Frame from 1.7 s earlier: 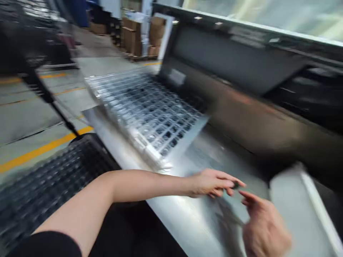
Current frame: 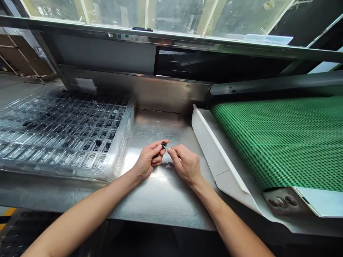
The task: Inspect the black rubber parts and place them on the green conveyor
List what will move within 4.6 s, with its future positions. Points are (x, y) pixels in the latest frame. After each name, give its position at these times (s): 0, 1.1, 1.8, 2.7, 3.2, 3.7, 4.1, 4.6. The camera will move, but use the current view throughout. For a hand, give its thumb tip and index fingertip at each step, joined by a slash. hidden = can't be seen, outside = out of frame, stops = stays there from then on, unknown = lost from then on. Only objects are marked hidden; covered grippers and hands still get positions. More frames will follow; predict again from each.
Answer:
small trimming knife: (170, 149) (169, 160) (161, 162) (174, 156) (177, 154) (178, 151) (182, 149) (182, 150)
small black rubber part: (163, 145) (159, 156) (158, 153) (163, 154) (166, 150) stops
left hand: (165, 144)/(168, 141) (159, 139)/(163, 146) (158, 142)/(165, 147) (166, 147)/(166, 154) (168, 151)/(172, 146) (168, 152)/(170, 143) (169, 149)/(171, 145) (167, 147)/(172, 145)
right hand: (171, 150)/(171, 154) (163, 159)/(161, 155) (157, 164)/(155, 157) (166, 155)/(165, 152) (166, 152)/(169, 147) (167, 150)/(168, 147) (171, 148)/(172, 150) (170, 148)/(170, 151)

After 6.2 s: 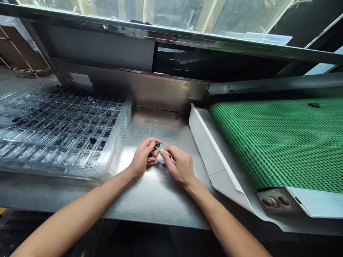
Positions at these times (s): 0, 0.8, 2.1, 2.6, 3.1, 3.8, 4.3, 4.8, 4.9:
left hand: (159, 140)/(159, 142) (158, 141)/(160, 143) (149, 145)/(148, 152) (14, 110)/(7, 112) (2, 113)/(8, 111) (58, 146)/(68, 141) (59, 147)/(62, 145) (60, 147)/(69, 140) (60, 147)/(69, 140)

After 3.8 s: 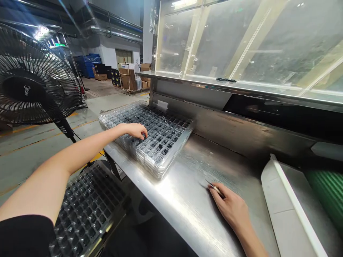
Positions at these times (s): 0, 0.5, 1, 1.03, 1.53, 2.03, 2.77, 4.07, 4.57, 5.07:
left hand: (142, 139)/(146, 138) (143, 140)/(144, 139) (143, 140)/(147, 138) (143, 140)/(146, 138) (142, 139)/(145, 138) (143, 140)/(145, 137) (148, 134)/(143, 131) (126, 113)/(122, 112) (129, 109)/(130, 108) (189, 132)/(189, 131)

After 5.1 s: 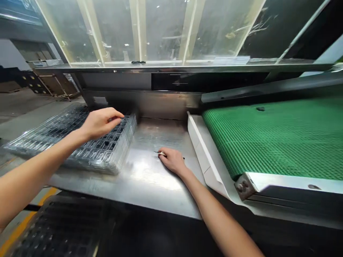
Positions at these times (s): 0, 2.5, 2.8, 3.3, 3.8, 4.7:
left hand: (121, 120)/(124, 119) (42, 126)/(43, 123) (75, 122)/(78, 122) (106, 147)/(111, 143) (108, 149)/(112, 147) (107, 149)/(110, 148)

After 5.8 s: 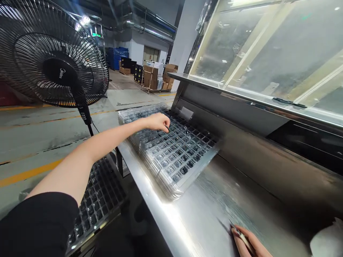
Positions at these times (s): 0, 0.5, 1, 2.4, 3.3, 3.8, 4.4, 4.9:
small trimming knife: hidden hidden (241, 236) (237, 233) hidden hidden (232, 226) (231, 226)
small black rubber part: (168, 128) (137, 109) hidden hidden hidden hidden hidden hidden
small black rubber part: hidden hidden hidden (184, 166) (154, 102) (162, 103) hidden hidden
left hand: (166, 131)/(166, 128) (139, 112)/(135, 109) (142, 105)/(142, 102) (182, 171)/(183, 169) (156, 102)/(155, 101) (165, 102)/(162, 101) (187, 105)/(187, 107) outside

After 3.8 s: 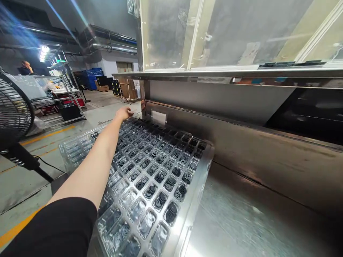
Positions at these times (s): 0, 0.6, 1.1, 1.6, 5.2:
left hand: (133, 112)/(130, 111) (140, 113)/(145, 115) unknown

